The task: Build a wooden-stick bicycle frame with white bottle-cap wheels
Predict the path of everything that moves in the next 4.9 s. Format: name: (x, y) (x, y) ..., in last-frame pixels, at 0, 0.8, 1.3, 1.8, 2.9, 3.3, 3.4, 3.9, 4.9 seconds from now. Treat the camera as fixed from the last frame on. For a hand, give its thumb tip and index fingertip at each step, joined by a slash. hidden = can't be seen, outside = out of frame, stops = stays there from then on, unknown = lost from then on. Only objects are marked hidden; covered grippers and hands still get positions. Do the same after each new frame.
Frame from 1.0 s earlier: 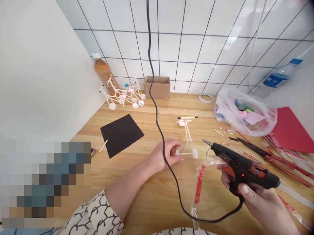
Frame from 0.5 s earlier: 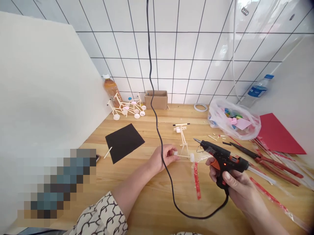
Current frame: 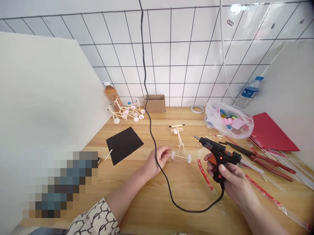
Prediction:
black hot glue gun: (219, 153) (211, 159) (215, 155) (215, 154) (207, 143) stops
red and clear plastic wrapper strip: (205, 175) (199, 179) hidden hidden hidden hidden hidden hidden hidden
left hand: (169, 154)/(171, 152) (196, 166)/(189, 169) unknown
right hand: (219, 165)/(209, 157) (210, 172)/(202, 166) (216, 166)/(208, 162) (215, 164)/(205, 159) (207, 149)/(201, 148) stops

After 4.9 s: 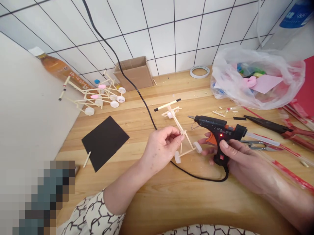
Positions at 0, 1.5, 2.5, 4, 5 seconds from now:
black hot glue gun: (219, 131) (218, 127) (214, 131) (213, 128) (195, 119)
wooden-stick bicycle frame: (178, 123) (187, 123) (176, 121) (181, 119) (155, 150)
stick axle with two white bottle-cap wheels: (187, 152) (188, 145) (194, 146) (195, 136) (159, 160)
left hand: (184, 138)/(181, 141) (188, 147)/(187, 146) (184, 135)/(182, 139) (189, 136)/(187, 140) (157, 173)/(154, 177)
right hand: (218, 141)/(207, 136) (217, 140)/(205, 137) (217, 143)/(212, 133) (212, 141)/(208, 132) (210, 123)/(201, 115)

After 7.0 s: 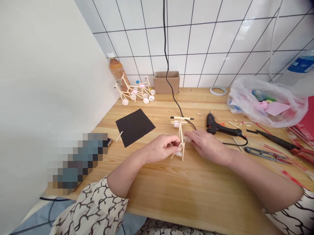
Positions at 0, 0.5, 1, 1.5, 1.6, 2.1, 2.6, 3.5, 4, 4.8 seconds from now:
wooden-stick bicycle frame: (181, 133) (184, 128) (187, 130) (184, 129) (183, 128) stops
stick axle with two white bottle-cap wheels: (183, 146) (191, 156) (191, 157) (190, 156) (189, 157) (192, 165) (191, 161) (194, 163) (196, 158) (199, 166)
left hand: (181, 149)/(179, 152) (189, 144)/(185, 148) (190, 145)/(187, 149) (191, 145)/(188, 147) (191, 150)/(186, 147) (185, 172)/(178, 164) (188, 170)/(179, 163) (194, 170)/(185, 173) (197, 167)/(195, 157) (200, 175)/(198, 168)
right hand: (193, 141)/(184, 139) (206, 160)/(205, 162) (201, 158)/(198, 154) (193, 146)/(195, 152) (192, 143)/(193, 149) (190, 141)/(191, 145) (197, 169)/(191, 163) (201, 166)/(199, 176) (202, 162)/(191, 162) (209, 168)/(197, 166)

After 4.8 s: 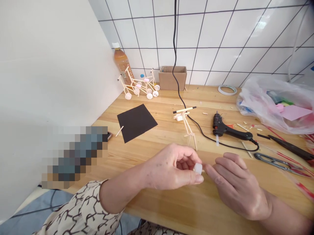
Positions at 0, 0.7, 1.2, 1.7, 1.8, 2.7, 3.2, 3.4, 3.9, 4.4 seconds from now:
wooden-stick bicycle frame: (187, 125) (187, 125) (187, 125) (187, 125) (187, 125) (188, 121) (194, 127) stops
stick axle with two white bottle-cap wheels: (204, 170) (201, 168) (197, 165) (195, 167) (195, 167) (197, 158) stops
left hand: (205, 182)/(203, 173) (199, 175)/(199, 170) (193, 170)/(193, 167) (190, 150)/(186, 146) (191, 149)/(187, 144) (194, 140)/(191, 143) (196, 146)/(194, 150) (196, 145)/(194, 149) (197, 148)/(194, 151) (196, 148)/(194, 152)
right hand: (215, 174)/(201, 170) (211, 173)/(199, 173) (205, 168)/(198, 175) (198, 168)/(193, 169) (199, 168)/(194, 168) (210, 164)/(204, 156) (209, 163)/(202, 147) (208, 162)/(201, 148) (207, 163)/(200, 151) (208, 162)/(199, 151)

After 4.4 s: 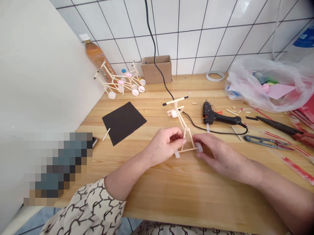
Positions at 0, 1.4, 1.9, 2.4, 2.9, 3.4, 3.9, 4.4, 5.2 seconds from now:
wooden-stick bicycle frame: (182, 119) (181, 120) (181, 120) (181, 120) (181, 120) (177, 119) (163, 120) (156, 119) (158, 120)
stick axle with two white bottle-cap wheels: (188, 150) (188, 150) (188, 150) (188, 151) (188, 151) (183, 151) (168, 147) (171, 146) (171, 145)
left hand: (187, 140)/(184, 144) (186, 143)/(183, 147) (187, 145)/(183, 149) (186, 145)/(184, 150) (186, 146)/(183, 150) (181, 143)/(178, 149) (168, 140)/(163, 148) (166, 140)/(162, 147) (168, 141)/(165, 147)
right hand: (200, 152)/(190, 143) (200, 152)/(191, 144) (200, 152)/(191, 144) (200, 152)/(192, 144) (199, 153)/(192, 144) (193, 149)/(187, 146) (178, 144)/(172, 141) stops

